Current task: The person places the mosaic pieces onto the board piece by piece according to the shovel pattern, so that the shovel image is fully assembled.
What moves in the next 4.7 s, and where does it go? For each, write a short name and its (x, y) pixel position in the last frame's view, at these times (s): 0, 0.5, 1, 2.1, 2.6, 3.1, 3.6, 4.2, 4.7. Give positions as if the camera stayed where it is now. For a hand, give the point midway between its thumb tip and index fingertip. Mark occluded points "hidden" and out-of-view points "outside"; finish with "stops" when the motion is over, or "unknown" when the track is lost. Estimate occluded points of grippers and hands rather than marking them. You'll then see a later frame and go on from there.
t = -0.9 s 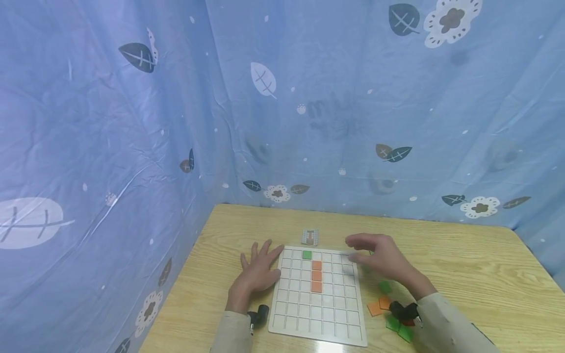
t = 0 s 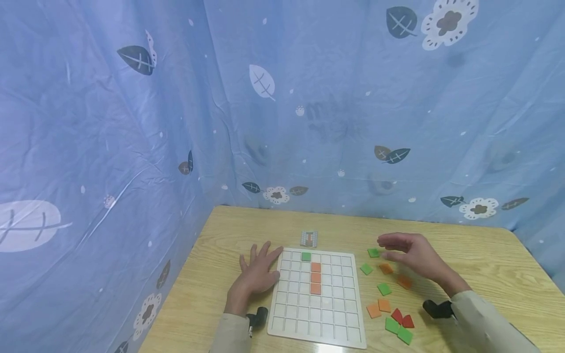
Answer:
green square mosaic tile: (373, 253) (373, 253) (374, 253) (371, 242) (355, 242) (339, 245) (325, 245) (318, 253) (316, 256)
right hand: (383, 249) (378, 249) (377, 252) (375, 242) (360, 243) (343, 246) (329, 246) (320, 254) (317, 256)

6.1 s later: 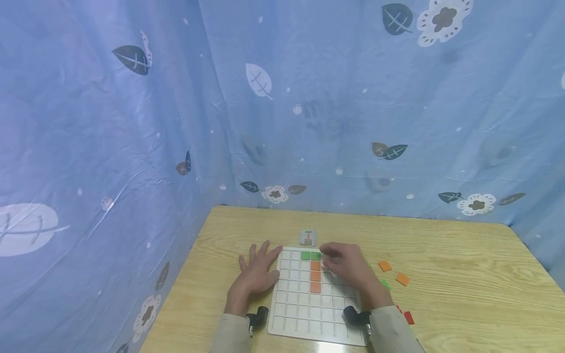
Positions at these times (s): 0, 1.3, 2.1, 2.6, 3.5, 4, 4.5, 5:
green square mosaic tile: (407, 331) (407, 331) (407, 331) (406, 331) (410, 329) (405, 295) (382, 275) (357, 257)
right hand: (324, 257) (414, 313) (413, 329) (409, 334) (415, 333) (411, 299) (388, 277) (363, 259)

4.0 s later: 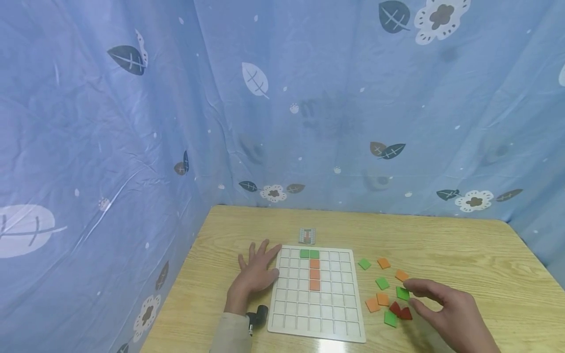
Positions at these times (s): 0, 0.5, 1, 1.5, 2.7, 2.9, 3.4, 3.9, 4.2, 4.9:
green square mosaic tile: (403, 293) (380, 273) (355, 256) (339, 251) (325, 254) stops
right hand: (408, 297) (386, 275) (361, 257) (344, 252) (329, 253) (328, 253) (328, 254) (333, 259) (345, 269) (391, 292)

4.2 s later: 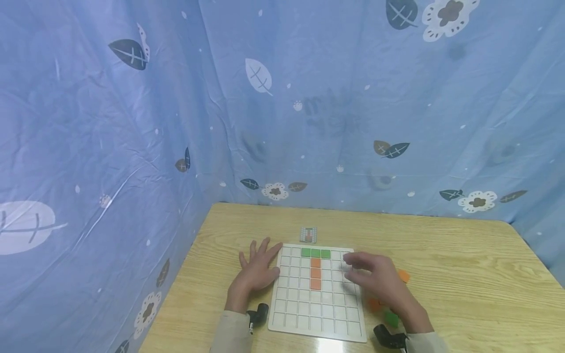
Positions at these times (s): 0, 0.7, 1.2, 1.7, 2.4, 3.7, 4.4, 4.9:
orange square mosaic tile: (403, 276) (403, 276) (403, 276) (403, 276) (403, 276) (405, 277) (395, 280) (353, 287)
right hand: (346, 268) (393, 292) (419, 307) (420, 294) (409, 278) (410, 277) (400, 282) (357, 288)

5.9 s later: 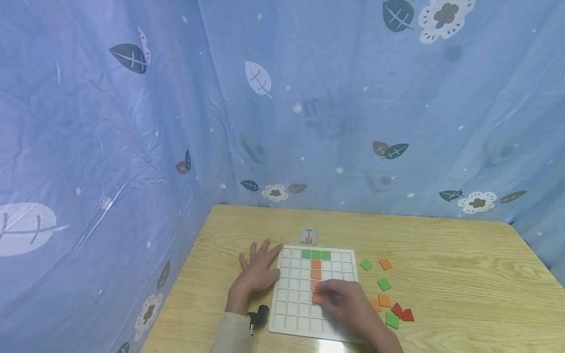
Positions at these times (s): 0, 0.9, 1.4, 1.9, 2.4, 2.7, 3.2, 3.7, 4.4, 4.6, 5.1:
orange square mosaic tile: (386, 264) (386, 264) (386, 264) (386, 264) (386, 264) (386, 264) (386, 264) (386, 265) (391, 265) (393, 266) (387, 279)
right hand: (321, 300) (316, 300) (317, 299) (342, 291) (378, 273) (388, 265) (387, 261) (388, 265) (394, 267) (396, 267) (391, 280)

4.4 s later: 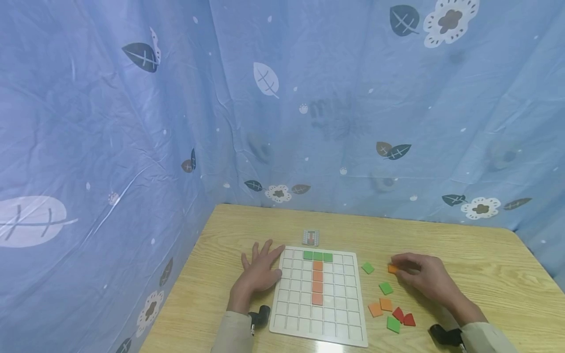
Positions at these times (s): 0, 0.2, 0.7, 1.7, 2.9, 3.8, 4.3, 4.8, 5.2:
orange square mosaic tile: (393, 269) (395, 269) (389, 282) (333, 288) (306, 297) stops
right hand: (396, 270) (399, 271) (393, 283) (336, 290) (307, 299) (328, 298) (368, 298) (396, 302) (397, 303)

